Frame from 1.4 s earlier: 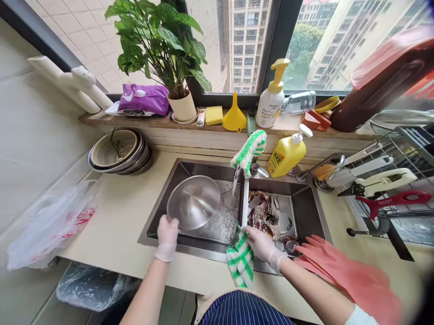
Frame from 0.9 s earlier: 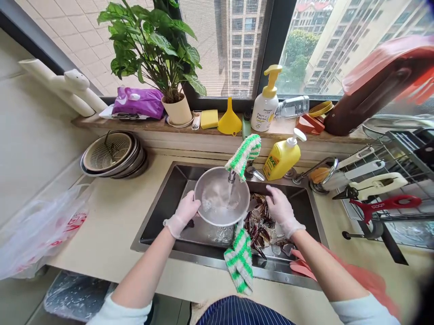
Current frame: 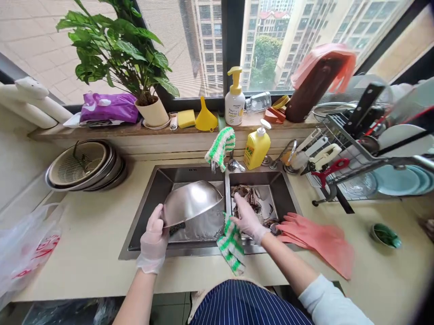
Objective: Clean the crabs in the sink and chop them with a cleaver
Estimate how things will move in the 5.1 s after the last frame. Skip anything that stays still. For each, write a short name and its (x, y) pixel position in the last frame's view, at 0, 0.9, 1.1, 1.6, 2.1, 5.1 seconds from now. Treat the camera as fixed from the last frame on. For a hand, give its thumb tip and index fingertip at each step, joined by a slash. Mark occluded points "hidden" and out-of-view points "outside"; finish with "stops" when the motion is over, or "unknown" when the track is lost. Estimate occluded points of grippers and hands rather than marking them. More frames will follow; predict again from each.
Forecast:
stainless steel bowl: (192, 203) (313, 245) hidden hidden hidden hidden
green and white striped cloth: (231, 245) (235, 248) (237, 247) (228, 247) (211, 255) (207, 246)
faucet spout draped with a striped cloth: (220, 148) (220, 148) (220, 148) (220, 148) (222, 149) (251, 146)
left hand: (167, 220)/(169, 213) (224, 250)/(236, 230) (232, 245)/(239, 236) (224, 252)/(228, 252) (220, 274)/(220, 260) (251, 230)/(253, 231)
right hand: (237, 211)/(237, 190) (310, 272)/(302, 268) unknown

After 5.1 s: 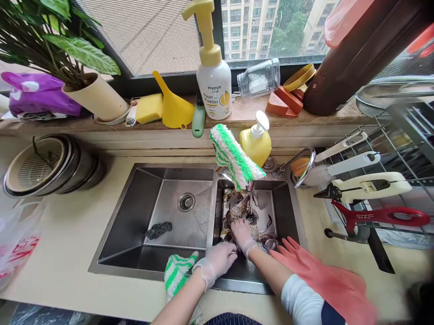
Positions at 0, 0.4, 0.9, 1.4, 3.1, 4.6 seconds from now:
cream-handled kitchen shears: (366, 188) (366, 188) (366, 188) (366, 188) (275, 249) (256, 255)
crab leg: hidden (247, 223) (244, 201) (248, 195) hidden (241, 238)
left hand: (234, 256)/(237, 255) (240, 228)/(244, 219) (243, 209)/(243, 219) (240, 200)/(241, 209) unknown
right hand: (235, 229)/(231, 228) (254, 219)/(251, 221) (272, 210)/(268, 211) (299, 216)/(293, 209) (271, 255)/(261, 252) (249, 270)/(252, 255)

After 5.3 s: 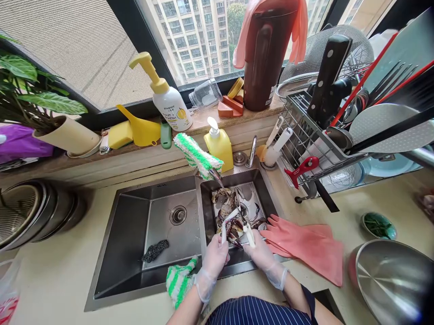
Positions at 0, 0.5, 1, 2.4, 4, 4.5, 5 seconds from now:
cream-handled kitchen shears: (248, 232) (249, 224) (251, 244) (247, 256) hidden hidden hidden
crab leg: (227, 221) (230, 214) (228, 207) (241, 230) (220, 241) (216, 255) (211, 262)
left hand: (230, 241)/(224, 245) (232, 226)/(229, 232) (229, 227)/(226, 233) (232, 255)/(234, 249) (213, 236)/(211, 235) (208, 250)/(205, 250) (205, 270)/(204, 273)
right hand: (246, 246)/(246, 237) (247, 236)/(247, 230) (253, 262)/(244, 234) (243, 279)/(239, 245) unknown

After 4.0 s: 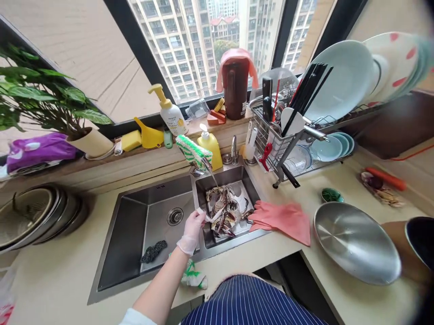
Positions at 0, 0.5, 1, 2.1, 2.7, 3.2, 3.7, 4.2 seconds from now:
cream-handled kitchen shears: hidden hidden hidden (239, 227) (243, 231) (246, 230) (248, 233) (246, 229)
crab leg: (213, 218) (210, 225) (206, 232) (217, 204) (232, 208) (238, 209) (242, 212) (240, 208)
left hand: (207, 213)/(205, 215) (203, 221)/(201, 223) (202, 238)/(201, 242) (211, 210)/(210, 209) (228, 212)/(226, 211) (232, 215)/(231, 213) (236, 216)/(236, 214) (235, 209)/(233, 209)

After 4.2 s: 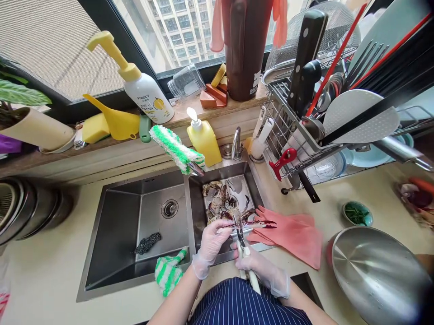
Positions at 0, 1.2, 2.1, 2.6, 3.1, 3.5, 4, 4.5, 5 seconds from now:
cream-handled kitchen shears: (245, 252) (238, 248) (235, 244) (235, 246) (233, 240) (235, 242) (249, 252) (252, 257) (253, 258)
crab leg: (239, 226) (231, 220) (225, 222) (217, 220) (218, 218) (218, 218) (220, 216) (220, 219) (220, 220)
left hand: (233, 229)/(231, 225) (227, 224)/(226, 220) (221, 226)/(221, 222) (222, 222)/(219, 218) (222, 217)/(220, 217) (223, 218)/(221, 216) (223, 218)/(223, 215) (222, 220)/(225, 216) (224, 222)/(226, 218)
right hand: (239, 270)/(234, 249) (238, 270)/(230, 253) (238, 265)/(227, 248) (235, 267)/(231, 255) (231, 259)/(227, 244) (233, 261)/(230, 248) (252, 276)/(245, 261) (254, 281)/(251, 273) (252, 281)/(254, 275)

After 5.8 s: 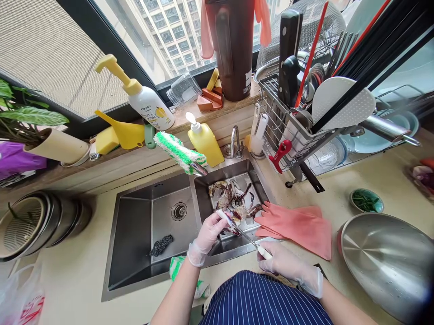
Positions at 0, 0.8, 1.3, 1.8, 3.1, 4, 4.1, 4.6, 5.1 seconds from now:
cream-handled kitchen shears: (260, 249) (260, 250) (259, 251) (259, 251) (257, 253) (255, 255) (255, 256) (252, 256) (251, 256)
crab leg: (225, 218) (223, 219) (225, 220) (224, 220) (225, 224) (224, 227) (224, 227) (223, 227) (225, 232)
left hand: (230, 220)/(232, 218) (230, 222)/(232, 221) (232, 224)/(233, 225) (228, 220)/(232, 222) (228, 225)/(233, 227) (224, 225)/(231, 228) (223, 225)/(231, 228) (225, 228)/(232, 230) (225, 231)/(233, 234)
right hand: (265, 269)/(262, 262) (265, 270)/(260, 262) (262, 272)/(259, 265) (263, 269)/(261, 266) (261, 276)/(257, 268) (259, 279)/(256, 271) (258, 281)/(254, 272) (253, 277)/(255, 272) (252, 278)/(252, 272)

